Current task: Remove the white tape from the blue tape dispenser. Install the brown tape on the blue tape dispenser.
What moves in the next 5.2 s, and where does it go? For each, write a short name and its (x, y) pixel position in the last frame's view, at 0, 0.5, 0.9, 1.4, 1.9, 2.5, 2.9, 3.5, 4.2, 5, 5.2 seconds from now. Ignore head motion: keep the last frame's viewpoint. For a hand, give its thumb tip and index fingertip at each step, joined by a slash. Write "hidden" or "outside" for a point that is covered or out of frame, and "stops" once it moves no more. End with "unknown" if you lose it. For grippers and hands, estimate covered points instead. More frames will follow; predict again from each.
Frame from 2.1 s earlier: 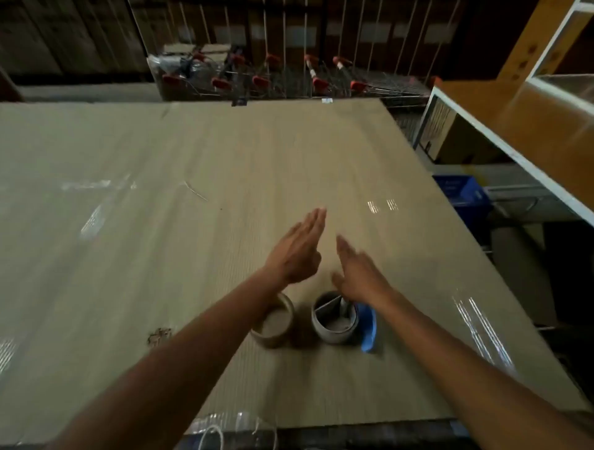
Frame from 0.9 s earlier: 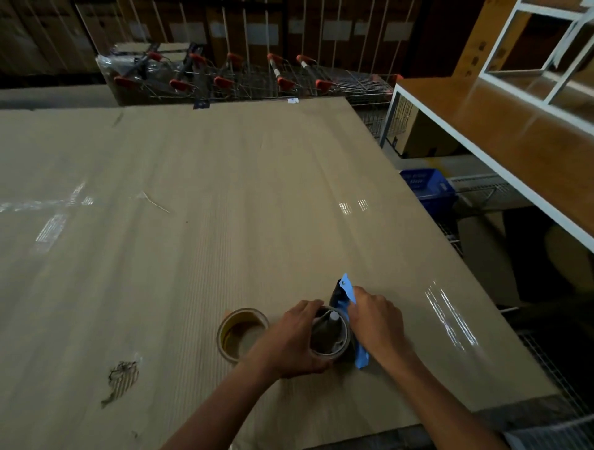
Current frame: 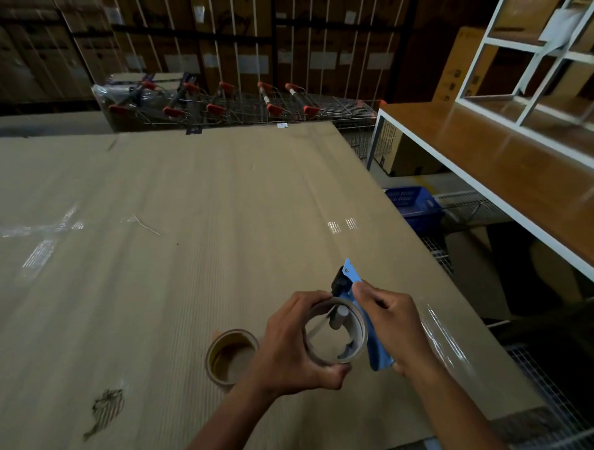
blue tape dispenser: (358, 312) (370, 318) (373, 322) (357, 332) (355, 337) (338, 331) (341, 332) (323, 349) (320, 335) (318, 313) (314, 310)
white tape roll: (335, 331) (348, 326) (355, 328) (321, 261) (308, 269) (305, 271) (308, 291) (300, 287) stops
brown tape roll: (232, 358) (232, 358) (232, 358) (232, 358) (232, 358) (232, 358) (232, 358) (232, 358) (229, 335) (259, 306) (259, 310)
left hand: (343, 365)/(334, 297) (353, 361)/(355, 295) (356, 364)/(357, 296) (330, 289)/(316, 239) (311, 289)/(302, 263) (307, 293)/(289, 246) (304, 314)/(297, 259) (233, 400)/(227, 315) (242, 371)/(224, 309) (264, 364)/(254, 279) (243, 349)/(255, 286)
right hand: (355, 282)/(347, 289) (365, 290)/(358, 300) (367, 294)/(357, 312) (359, 303)/(356, 325) (357, 309)/(361, 340) (339, 304)/(345, 334) (342, 304)/(351, 334) (318, 321)/(315, 336) (319, 308)/(316, 328) (327, 288)/(322, 282) (320, 286)/(319, 273)

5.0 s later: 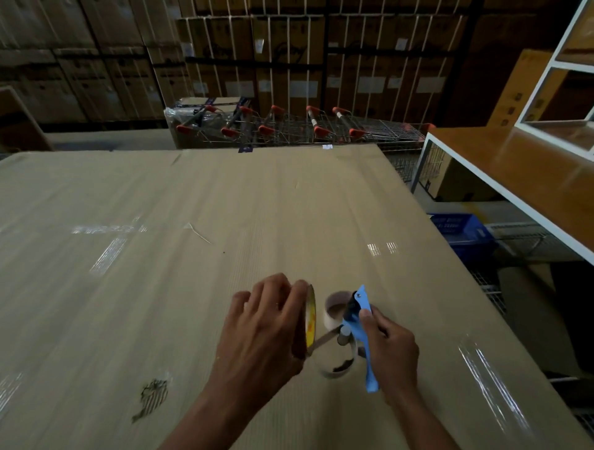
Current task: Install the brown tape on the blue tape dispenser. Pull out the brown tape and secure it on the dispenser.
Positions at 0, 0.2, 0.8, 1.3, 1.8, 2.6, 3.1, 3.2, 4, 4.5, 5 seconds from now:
blue tape dispenser: (355, 336) (351, 332) (344, 295) (355, 287) (353, 294) (377, 282) (367, 299) (365, 303) (330, 325) (340, 307) (361, 373)
brown tape roll: (304, 320) (304, 324) (301, 334) (355, 330) (367, 347) (365, 324) (364, 346) (370, 348) (368, 363) (375, 362) (373, 349)
left hand: (299, 378)/(296, 294) (281, 361)/(297, 300) (327, 365)/(334, 313) (354, 372)/(340, 287) (381, 399)/(355, 325) (367, 368)/(344, 309) (389, 389)/(342, 326) (406, 405)/(337, 322) (343, 356)/(333, 298) (360, 342)/(353, 291) (383, 365)/(362, 305)
right hand: (366, 311)/(361, 305) (359, 309)/(358, 295) (343, 323)/(337, 311) (365, 293)/(354, 288) (375, 286)/(360, 272) (386, 288)/(374, 282) unknown

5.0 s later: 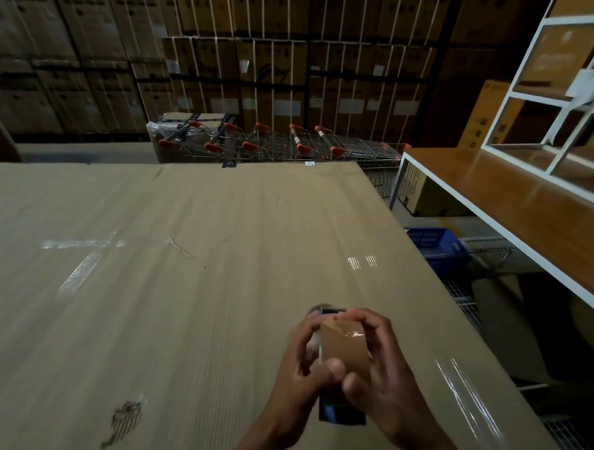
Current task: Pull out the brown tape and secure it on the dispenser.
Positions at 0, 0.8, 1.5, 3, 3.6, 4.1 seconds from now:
blue tape dispenser: (338, 382) (318, 368) (318, 363) (318, 379) (314, 378) (317, 373)
brown tape roll: (344, 354) (348, 374) (352, 395) (332, 423) (324, 425) (330, 420)
left hand: (358, 372)/(340, 315) (360, 405)/(342, 334) (355, 415)/(351, 341) (335, 447)/(344, 340) (331, 435)/(340, 353) (342, 420)/(342, 352)
right hand: (344, 372)/(344, 310) (323, 379)/(337, 355) (342, 305)/(355, 320) (338, 350)/(337, 351) (347, 330)/(347, 335) (347, 324)/(349, 337)

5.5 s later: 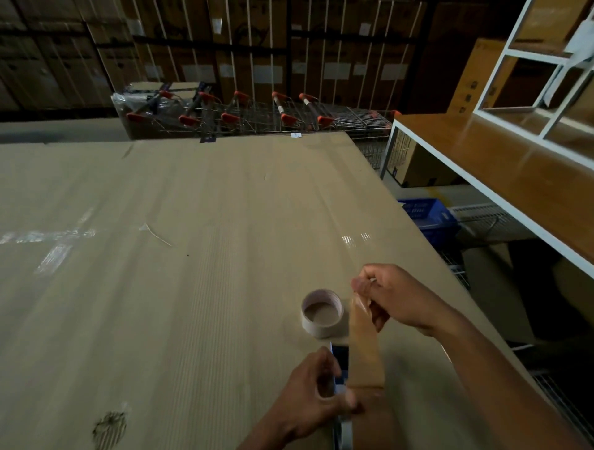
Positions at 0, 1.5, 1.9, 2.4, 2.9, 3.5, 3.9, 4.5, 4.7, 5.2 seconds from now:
blue tape dispenser: (340, 385) (360, 388) (360, 388) (353, 383) (346, 354) (343, 356) (342, 356) (343, 362) (339, 363) (341, 354)
brown tape roll: (371, 419) (374, 449) outside (368, 444) (363, 420) (365, 431) (364, 433) outside outside (377, 438)
left hand: (365, 392)/(340, 375) (387, 446)/(353, 368) (382, 446)/(356, 368) (375, 434)/(348, 365) (369, 409)/(340, 334) (362, 420)/(340, 338) (368, 426)/(337, 342) (364, 445)/(335, 340) outside/(337, 338) outside/(349, 333)
right hand: (352, 279)/(357, 296) (384, 354)/(394, 349) (382, 346)/(398, 347) (385, 326)/(389, 334) (376, 289)/(382, 292) (379, 290)/(384, 295) (380, 291)/(387, 298) (391, 287)/(395, 294) (398, 286)/(403, 294) (408, 273)/(380, 298)

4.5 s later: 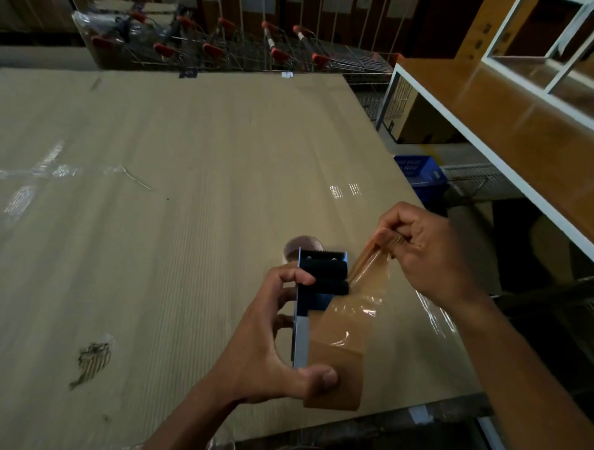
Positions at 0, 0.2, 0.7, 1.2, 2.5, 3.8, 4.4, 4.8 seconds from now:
blue tape dispenser: (316, 297) (311, 296) (313, 287) (306, 289) (310, 320) (310, 323) (304, 323) (304, 325)
brown tape roll: (334, 377) (339, 376) (341, 361) (334, 354) (311, 379) (310, 371) stops
left hand: (330, 367)/(311, 277) (336, 382)/(311, 273) (341, 380)/(323, 268) (341, 374)/(324, 267) (319, 375)/(317, 301) (322, 372)/(319, 302) (320, 373)/(311, 303) (322, 374)/(307, 305)
right hand: (372, 228)/(375, 235) (377, 223)/(382, 232) (388, 208)/(358, 237) (341, 276)/(338, 258) (335, 306)/(338, 306) (335, 311)/(340, 308) (332, 312)/(337, 308) (362, 241)/(369, 261)

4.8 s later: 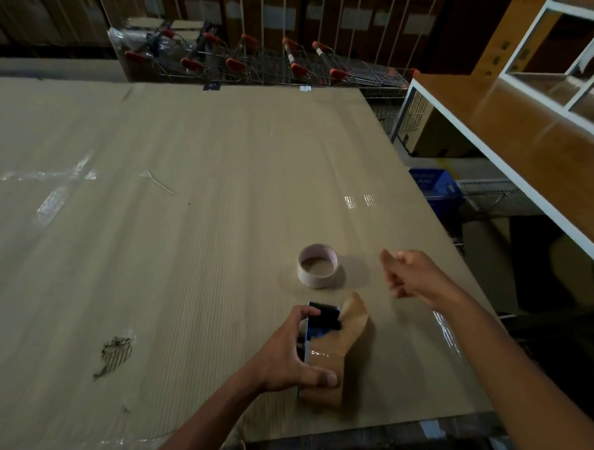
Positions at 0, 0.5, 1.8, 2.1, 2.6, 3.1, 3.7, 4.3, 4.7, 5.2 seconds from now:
blue tape dispenser: (318, 330) (314, 315) (300, 338) (301, 340) (300, 340) (303, 337) (307, 338) (308, 367) (306, 359) (313, 292)
brown tape roll: (323, 379) (332, 370) (321, 388) (321, 390) (325, 390) (330, 388) (328, 392) (326, 418) (320, 404) (328, 333)
left hand: (335, 379)/(321, 311) (328, 298)/(311, 289) (312, 301)/(310, 312) (314, 299)/(311, 313) (316, 300)/(311, 314) (312, 300)/(314, 311) (311, 304)/(314, 313) (318, 334)/(317, 345) (313, 322)/(317, 330) (321, 258)/(326, 258)
right hand: (377, 251)/(383, 271) (345, 311)/(332, 324) (315, 318)/(318, 339) (311, 339)/(315, 340) (309, 326)/(317, 338) (316, 337)/(319, 340) (319, 341)/(319, 338) (320, 374)/(333, 373) (319, 367)/(338, 372) (320, 294)/(336, 300)

